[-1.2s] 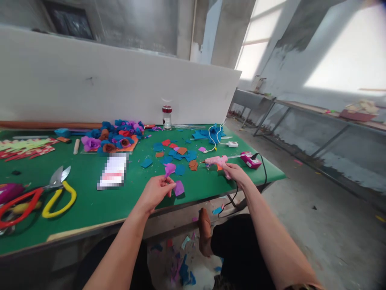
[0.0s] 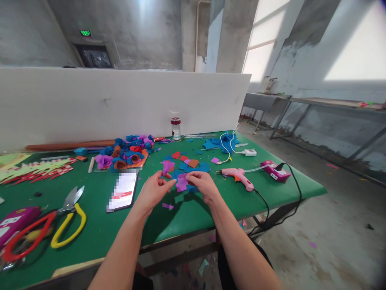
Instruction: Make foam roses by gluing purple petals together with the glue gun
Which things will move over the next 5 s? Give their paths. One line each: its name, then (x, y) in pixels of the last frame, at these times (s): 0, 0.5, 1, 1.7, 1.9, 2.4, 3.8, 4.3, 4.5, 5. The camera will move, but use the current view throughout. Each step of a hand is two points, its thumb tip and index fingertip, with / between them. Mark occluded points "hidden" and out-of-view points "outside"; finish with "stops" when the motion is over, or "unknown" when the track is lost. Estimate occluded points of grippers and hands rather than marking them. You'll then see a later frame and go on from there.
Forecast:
purple foam rose with brown center: (168, 167) (170, 167) (166, 184) (167, 175) (172, 178) (180, 176) (181, 178) (181, 182) (182, 183) (185, 183)
purple foam petal: (182, 183) (195, 166) (191, 168) (188, 169) (188, 169) (187, 173) hidden hidden hidden hidden
left hand: (178, 181)/(173, 180) (168, 177)/(170, 178) (171, 185)/(172, 183) (181, 185)/(179, 183) (184, 187)/(182, 184) (188, 188)/(186, 187) (187, 189)/(186, 189) (184, 188)/(184, 195) (185, 189)/(185, 194) (188, 190)/(187, 198)
right hand: (185, 177)/(185, 180) (199, 164)/(197, 165) (196, 165)/(192, 166) (193, 167)/(187, 169) (194, 166)/(188, 171) (193, 168)/(189, 174) (192, 170)/(186, 178) (189, 172)/(183, 182) (190, 172)/(182, 178) (191, 174)/(185, 180)

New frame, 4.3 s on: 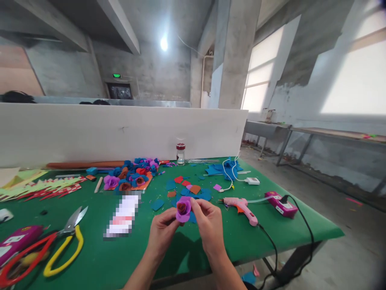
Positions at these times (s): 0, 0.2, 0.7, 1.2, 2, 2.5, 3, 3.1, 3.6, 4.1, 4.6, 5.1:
purple foam rose with brown center: (183, 209) (184, 210) (187, 211) (188, 209) (189, 202) (189, 201) (186, 202) (186, 203) (187, 198) (183, 203) (182, 203) (177, 201)
left hand: (186, 216)/(185, 224) (187, 217)/(187, 223) (189, 219)/(188, 227) (189, 218)/(189, 226) (192, 214)/(193, 215) (181, 205)/(182, 203) (184, 209)/(183, 208) (184, 209)/(183, 208) (178, 205)/(178, 204) (183, 208)/(182, 205) (183, 211)/(181, 204) (179, 207)/(178, 202)
right hand: (191, 199)/(185, 209) (192, 199)/(185, 205) (193, 201)/(187, 207) (196, 197)/(188, 206) (187, 211)/(187, 196) (187, 210)/(190, 195) (185, 213)/(188, 197) (185, 213)/(188, 197) (187, 208)/(192, 195) (184, 213)/(188, 198) (183, 214)/(188, 198) (180, 212)/(182, 204)

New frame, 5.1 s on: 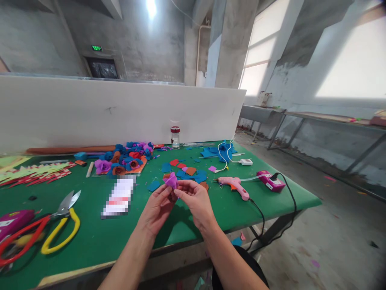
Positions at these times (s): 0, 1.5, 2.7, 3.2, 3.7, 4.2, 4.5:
pink hot glue gun: (235, 184) (235, 184) (235, 184) (235, 184) (235, 187) (235, 177) (213, 184)
purple foam rose with brown center: (171, 181) (177, 175) (171, 181) (155, 177) (169, 195) (164, 193) (161, 188)
left hand: (173, 186)/(172, 182) (171, 185)/(170, 180) (174, 189)/(170, 185) (159, 188)/(158, 184) (171, 205)/(170, 199) (167, 201)/(165, 197) (165, 196)/(162, 192)
right hand: (174, 191)/(177, 183) (178, 185)/(179, 180) (175, 190)/(183, 187) (207, 178)/(210, 175) (236, 192)/(242, 197) (237, 187)/(238, 186) (215, 195)/(218, 195)

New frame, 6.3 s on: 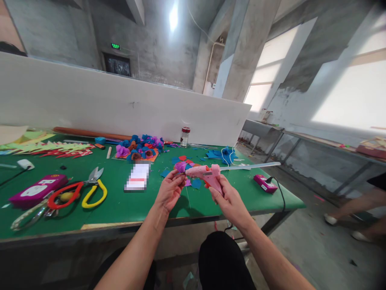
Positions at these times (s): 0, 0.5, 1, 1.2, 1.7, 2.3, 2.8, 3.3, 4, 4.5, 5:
pink hot glue gun: (208, 174) (208, 174) (208, 174) (208, 174) (208, 174) (211, 173) (213, 173) (227, 170) (227, 177) (232, 177) (232, 177)
purple foam rose with brown center: (180, 168) (180, 167) (180, 168) (181, 167) (180, 168) (181, 168) (183, 169) (186, 167) (189, 167) (184, 164) (191, 167)
left hand: (185, 177)/(180, 170) (185, 176)/(181, 169) (185, 177)/(180, 169) (185, 177)/(180, 169) (185, 176)/(180, 169) (185, 177)/(181, 171) (187, 177)/(182, 171) (190, 176)/(185, 169) (193, 176)/(188, 169) (188, 172)/(181, 166) (195, 175)/(186, 168)
right hand: (211, 187)/(208, 183) (211, 187)/(209, 179) (210, 187)/(208, 183) (211, 187)/(208, 180) (211, 187)/(209, 181) (213, 184)/(210, 179) (215, 182)/(214, 179) (229, 176)/(225, 178) (234, 180)/(233, 180) (218, 160)/(205, 166) (187, 176)/(192, 172)

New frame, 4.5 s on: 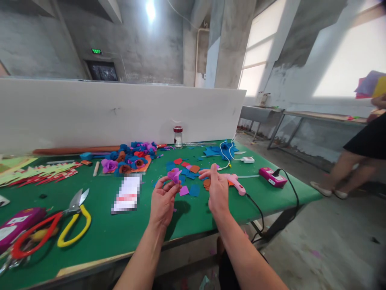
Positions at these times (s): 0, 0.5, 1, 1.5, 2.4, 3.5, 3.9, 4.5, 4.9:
purple foam rose with brown center: (174, 176) (183, 178) (185, 179) (185, 178) (175, 177) (182, 178) stops
left hand: (179, 185)/(171, 177) (188, 188)/(178, 180) (189, 189)/(180, 181) (189, 189)/(181, 180) (182, 186)/(174, 178) (188, 187)/(178, 179) (184, 186)/(174, 180) stops
right hand: (213, 165)/(199, 174) (179, 190)/(185, 183) (184, 188)/(187, 184) (186, 187)/(187, 184) (191, 181)/(188, 186) (186, 184)/(185, 183) (192, 181)/(190, 180) (189, 184)/(189, 186) (192, 182)/(188, 181)

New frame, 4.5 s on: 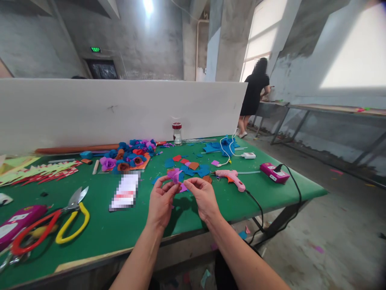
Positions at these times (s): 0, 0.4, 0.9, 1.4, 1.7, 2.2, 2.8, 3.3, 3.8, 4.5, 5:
purple foam rose with brown center: (174, 175) (175, 175) (160, 174) (179, 190) (185, 192) (185, 195) (183, 196) (186, 190) (188, 183) stops
left hand: (179, 185)/(170, 178) (180, 185)/(172, 178) (165, 183)/(160, 174) (176, 197)/(169, 180) (176, 197)/(172, 181) (168, 184)/(171, 182) (177, 190)/(179, 192) (170, 185)/(169, 185) (166, 181)/(165, 184) (188, 192)/(187, 191) (194, 193)/(190, 198)
right hand: (184, 181)/(185, 184) (187, 180)/(184, 179) (175, 239)/(172, 240) (175, 198)/(176, 191) (176, 198)/(178, 192) (188, 194)/(182, 188) (184, 196)/(180, 191) (184, 194)/(182, 189) (186, 188)/(185, 186) (193, 185)/(192, 183) (192, 186)/(192, 184)

